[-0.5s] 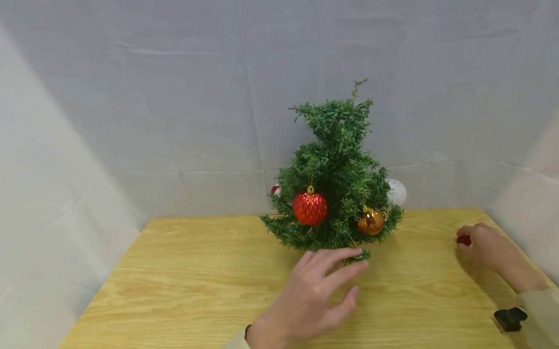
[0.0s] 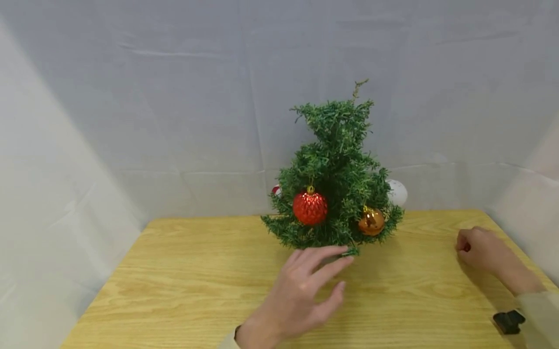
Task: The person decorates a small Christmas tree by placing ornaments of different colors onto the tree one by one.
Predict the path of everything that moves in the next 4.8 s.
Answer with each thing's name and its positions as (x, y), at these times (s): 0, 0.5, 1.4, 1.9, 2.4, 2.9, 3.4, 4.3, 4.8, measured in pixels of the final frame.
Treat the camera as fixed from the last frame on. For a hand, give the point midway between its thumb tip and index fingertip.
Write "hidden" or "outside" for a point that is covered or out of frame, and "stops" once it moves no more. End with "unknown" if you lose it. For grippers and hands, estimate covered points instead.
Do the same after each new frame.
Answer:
small dark red ball ornament: (466, 246) (457, 245) (441, 252) (418, 258) (392, 268) (370, 273) (364, 279) (386, 291) (380, 293)
left hand: (341, 268) (334, 270) (319, 273) (318, 273) (322, 277) (330, 282) (331, 286) (318, 277) (320, 278)
right hand: (446, 248) (436, 247) (424, 256) (405, 265) (381, 273) (361, 282) (357, 288) (358, 294) (344, 290)

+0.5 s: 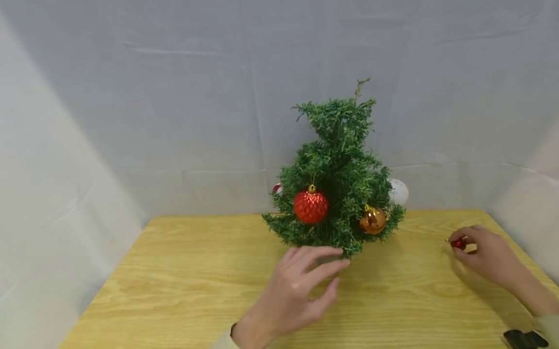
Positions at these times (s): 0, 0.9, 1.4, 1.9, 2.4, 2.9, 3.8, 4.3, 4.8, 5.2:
small dark red ball ornament: (459, 244) (442, 252) (419, 258) (393, 267) (371, 272) (365, 277) (387, 290) (381, 291) (350, 290) (350, 278)
left hand: (335, 269) (320, 272) (319, 271) (323, 276) (331, 281) (332, 284) (319, 275) (321, 277) (325, 270) (334, 255)
right hand: (437, 247) (425, 256) (406, 264) (382, 272) (362, 281) (358, 286) (359, 293) (345, 289) (352, 270) (357, 254)

